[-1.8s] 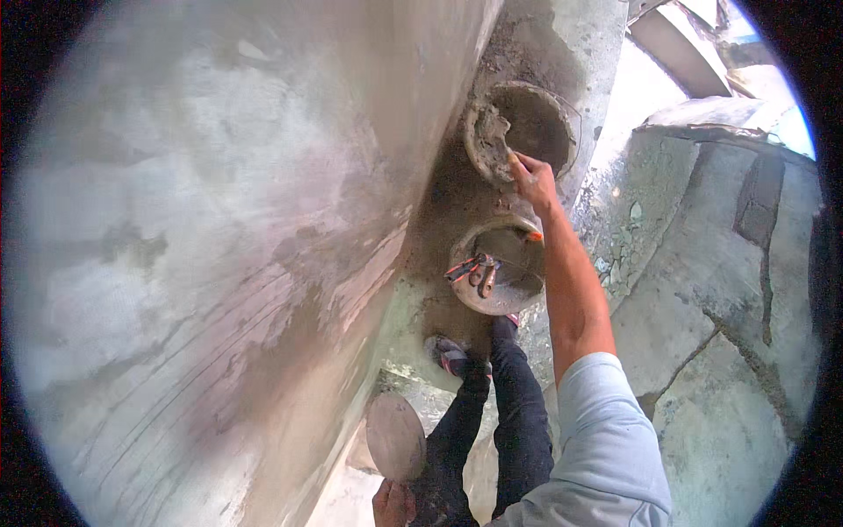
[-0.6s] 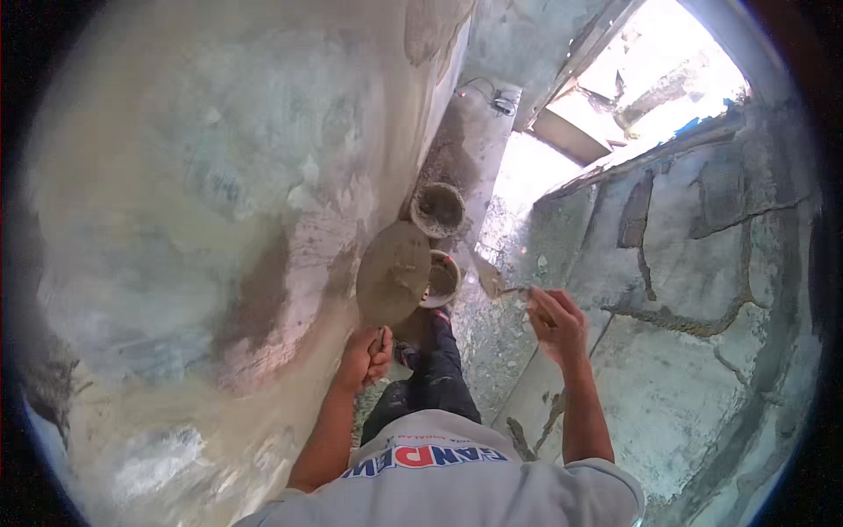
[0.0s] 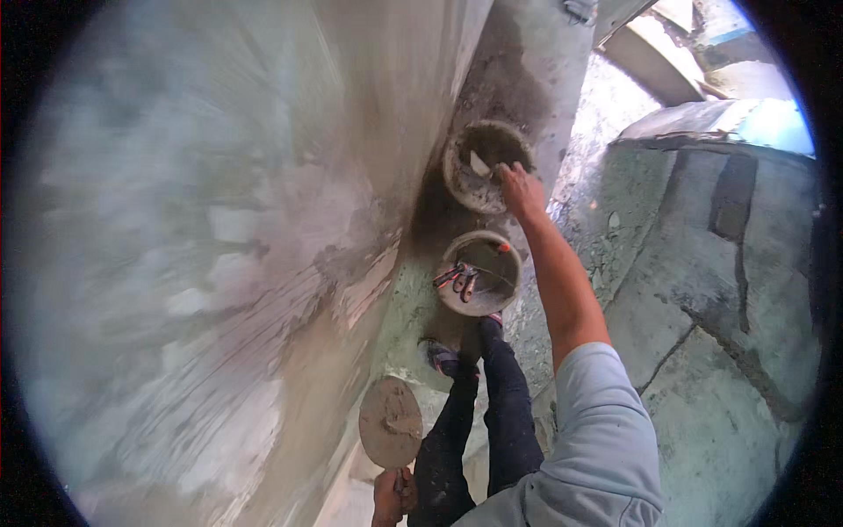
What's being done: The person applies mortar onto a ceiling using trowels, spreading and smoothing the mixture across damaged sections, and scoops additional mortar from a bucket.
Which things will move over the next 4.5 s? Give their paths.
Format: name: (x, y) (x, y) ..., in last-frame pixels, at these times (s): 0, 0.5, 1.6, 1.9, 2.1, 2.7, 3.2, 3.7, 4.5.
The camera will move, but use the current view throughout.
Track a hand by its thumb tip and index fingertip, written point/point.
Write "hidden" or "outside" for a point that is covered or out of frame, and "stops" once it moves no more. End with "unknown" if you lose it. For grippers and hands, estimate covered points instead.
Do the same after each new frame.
pointed trowel with yellow wooden handle: (482, 167) (490, 183) (501, 338) hidden hidden hidden hidden outside outside
round-bladed trowel: (390, 423) (411, 434) (401, 402) outside hidden hidden hidden outside outside
left hand: (391, 466)/(404, 480) (410, 469)/(420, 486) (396, 462)/(415, 479) outside outside outside outside outside outside
right hand: (505, 179)/(504, 175) (500, 181)/(505, 179) (579, 382)/(577, 355) unknown

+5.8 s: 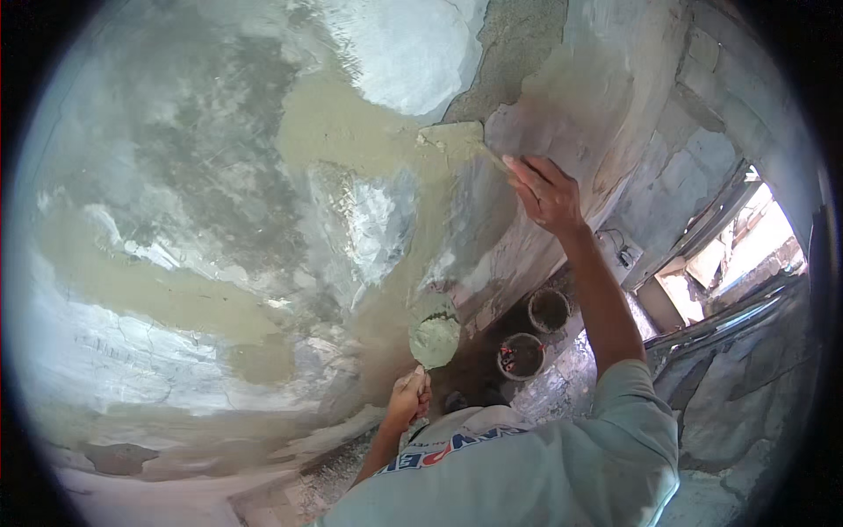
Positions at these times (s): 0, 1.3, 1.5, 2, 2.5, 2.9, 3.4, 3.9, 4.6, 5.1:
pointed trowel with yellow wooden handle: (460, 140) (405, 195) (392, 213) (460, 171) (465, 169) (485, 300) (496, 306) (469, 200) (436, 149) (394, 181)
round-bladed trowel: (433, 331) hidden hidden (457, 316) (462, 310) (455, 297) (483, 268) (469, 299) (449, 341) (442, 338)
left hand: (420, 369)/(426, 386) (444, 363)/(452, 377) (444, 364)/(450, 377) (445, 355)/(452, 370) (451, 349)/(458, 368) (451, 338)/(458, 356) (471, 316)/(466, 334) (464, 339)/(465, 359) (440, 359)/(439, 374) (429, 358)/(428, 371)
right hand: (514, 178)/(508, 159) (435, 261)/(443, 219) (434, 274)/(435, 235) (484, 233)/(490, 202) (500, 226)/(502, 198) (532, 305)/(521, 292) (533, 324)/(517, 320) (511, 249)/(476, 238) (449, 216)/(457, 188) (441, 238)/(433, 209)

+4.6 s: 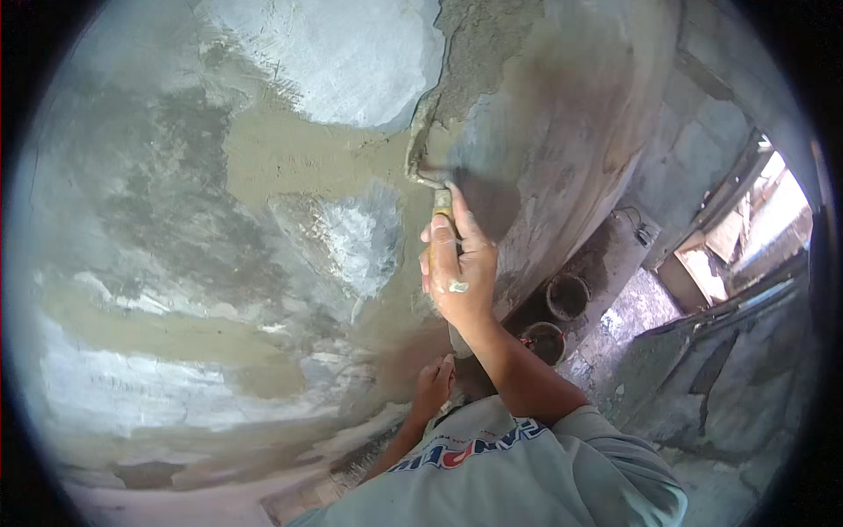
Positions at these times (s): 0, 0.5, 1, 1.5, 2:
pointed trowel with yellow wooden handle: (418, 153) (374, 194) (409, 158) (454, 135) (415, 222)
left hand: (451, 361)/(451, 377) (440, 361)/(440, 374) (430, 362)/(432, 379) (427, 370)/(426, 387) (431, 364)/(434, 383)
right hand: (437, 225)/(446, 192) (428, 251)/(420, 218) (437, 221)/(430, 194) (464, 206)/(474, 185) (456, 283)/(458, 248)

